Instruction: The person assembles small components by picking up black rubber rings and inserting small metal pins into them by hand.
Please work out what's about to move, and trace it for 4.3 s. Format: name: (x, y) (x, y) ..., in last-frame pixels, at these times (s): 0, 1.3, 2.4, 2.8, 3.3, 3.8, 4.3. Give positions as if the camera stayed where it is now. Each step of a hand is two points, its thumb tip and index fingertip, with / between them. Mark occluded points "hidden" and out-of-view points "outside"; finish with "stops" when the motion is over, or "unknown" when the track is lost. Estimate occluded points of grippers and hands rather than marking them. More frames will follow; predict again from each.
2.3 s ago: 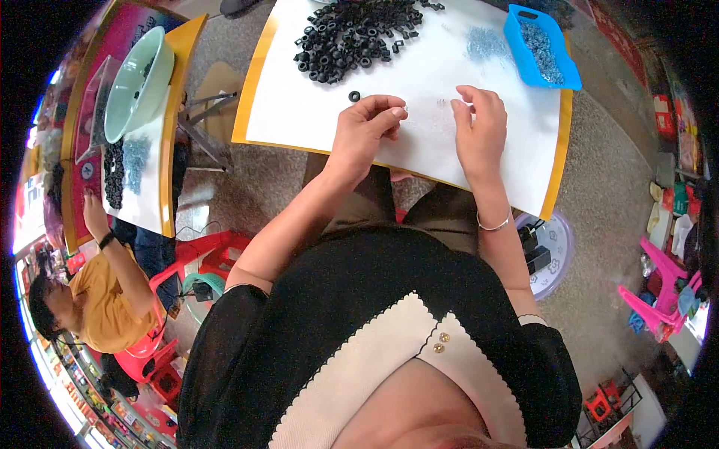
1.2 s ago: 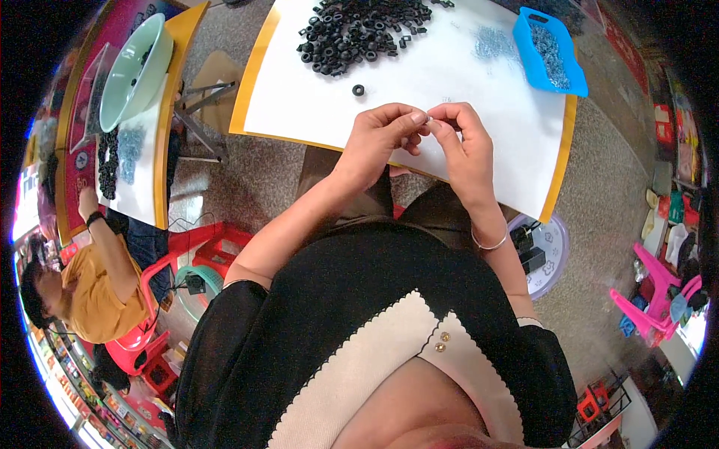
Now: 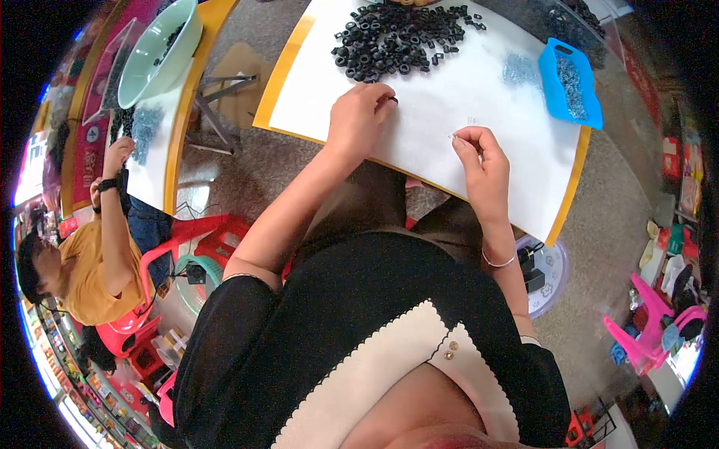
black rubber ring: (393, 101) (408, 121) (397, 110) (393, 110) (398, 120) (402, 134) (401, 130)
small black cylindrical insert: hidden (443, 58) (401, 109) (399, 112) hidden hidden hidden
left hand: (392, 104)/(389, 94) (398, 119)/(412, 115) (388, 107)/(400, 103) (390, 110)/(398, 104) (395, 119)/(407, 115) (394, 124)/(412, 132) (395, 121)/(409, 127)
right hand: (457, 140)/(459, 137) (451, 60)/(446, 52) (408, 113)/(409, 104) (406, 117)/(407, 110) (403, 129)/(409, 124) (399, 142)/(407, 128) (403, 138)/(400, 119)

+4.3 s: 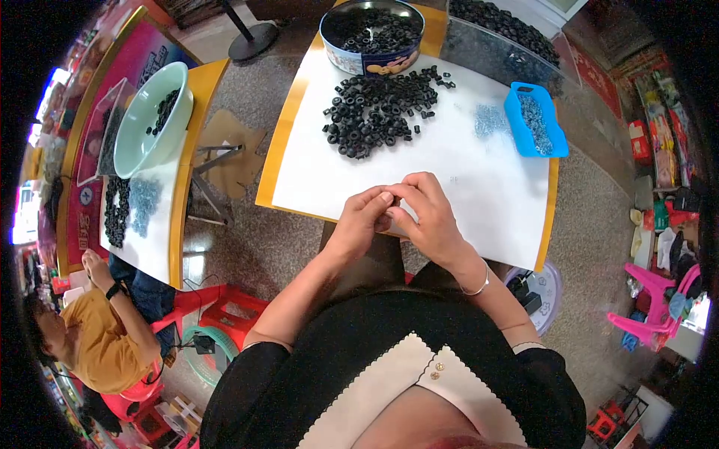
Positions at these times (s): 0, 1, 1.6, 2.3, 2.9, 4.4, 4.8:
black rubber ring: hidden hidden hidden (389, 177) (388, 186) (399, 202) (392, 192)
right hand: (398, 208)/(394, 192) (511, 35)/(511, 28) (410, 139)/(409, 133) (398, 178)/(395, 175) (398, 191)/(393, 181) (402, 201)/(408, 193) (427, 129)/(428, 128)

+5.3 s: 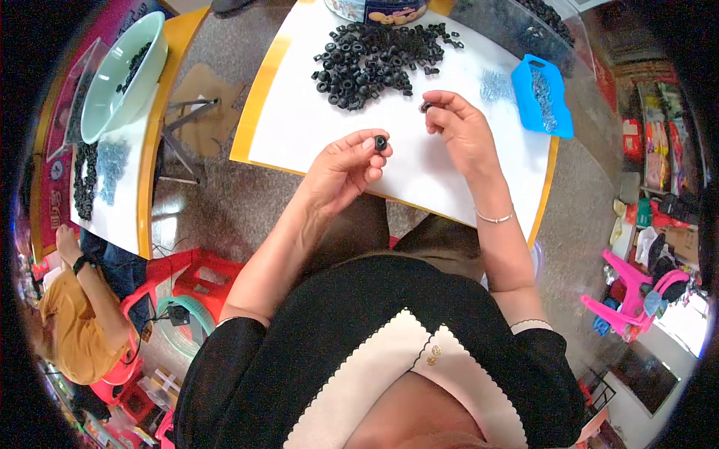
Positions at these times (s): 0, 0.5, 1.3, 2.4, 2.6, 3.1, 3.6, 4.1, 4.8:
small black cylindrical insert: (426, 107) (396, 145) (392, 148) hidden hidden hidden hidden hidden hidden
right hand: (430, 112)/(424, 101) (398, 151)/(396, 139) (402, 150)/(398, 141) (398, 156)/(397, 135) (388, 157)/(387, 138) (392, 160)/(385, 139) (514, 12)/(518, 6) (423, 74)/(423, 66) (415, 105)/(416, 93)

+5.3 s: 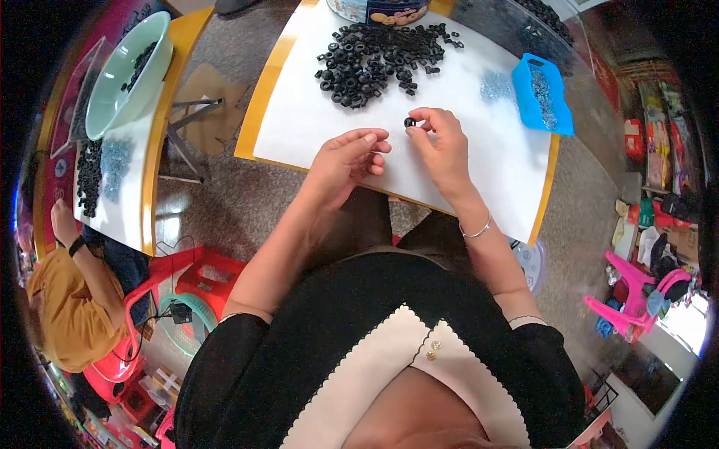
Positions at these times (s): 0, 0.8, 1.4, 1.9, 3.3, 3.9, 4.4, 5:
black rubber ring: (410, 121) (381, 142) (386, 143) (387, 144) (377, 132) (380, 132) (380, 138) (383, 143)
small black cylindrical insert: hidden hidden hidden hidden (392, 101) (387, 133) (386, 140) hidden
left hand: (371, 135)/(385, 134) (374, 137)/(382, 132) (377, 137)/(389, 135) (376, 139)/(388, 136) (368, 132)/(382, 126) (372, 131)/(381, 125) (378, 137)/(383, 130) (386, 148)/(394, 149)
right hand: (413, 128)/(416, 115) (488, 116)/(495, 114) (407, 150)/(403, 146) (403, 152)/(405, 149) (394, 108)/(396, 102) (394, 138)/(393, 129) (395, 145)/(395, 138) (392, 160)/(395, 146)

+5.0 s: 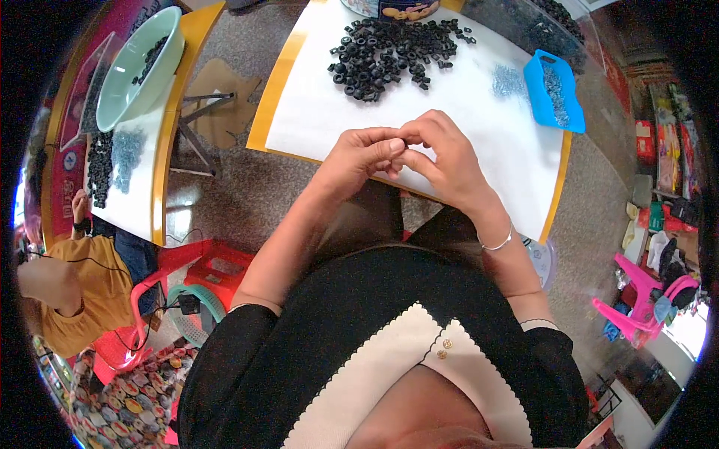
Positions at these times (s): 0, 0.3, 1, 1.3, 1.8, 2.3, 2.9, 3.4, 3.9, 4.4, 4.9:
black rubber ring: hidden hidden hidden hidden hidden (420, 76) (398, 128) (389, 133) (391, 133) (383, 134) (399, 132)
left hand: (400, 140)/(408, 141) (389, 130)/(409, 139) (387, 127)/(408, 125) (400, 129)/(417, 132) (393, 131)/(407, 132) (390, 129)/(404, 130) (387, 127)/(402, 121) (380, 128)/(392, 120) (383, 128)/(391, 123) (376, 132)/(384, 124) (389, 130)/(400, 125)
right hand: (406, 152)/(409, 138) (397, 151)/(394, 128) (510, 34)/(507, 21) outside (419, 69)/(422, 64) (428, 83)/(426, 73) (411, 137)/(408, 122) (517, 122)/(518, 119) (490, 93)/(491, 88) (465, 102)/(462, 97) (413, 133)/(409, 125)

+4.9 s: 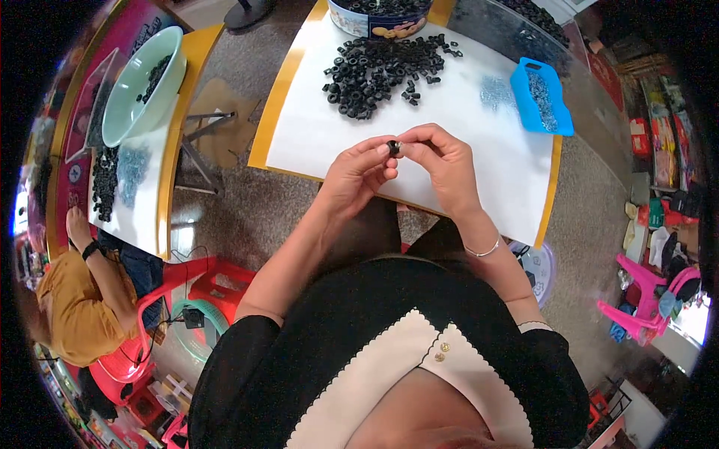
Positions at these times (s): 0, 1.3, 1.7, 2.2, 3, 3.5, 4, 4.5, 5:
small black cylindrical insert: hidden hidden (397, 114) (396, 137) (405, 131) (394, 140) (394, 144) hidden hidden
right hand: (405, 148)/(401, 140) (377, 118)/(380, 108) (400, 118)/(394, 109) (398, 144)/(397, 132) (409, 137)/(409, 127) (399, 144)/(399, 135) (396, 149)/(396, 140) (398, 160)/(395, 143) (397, 158)/(393, 137)

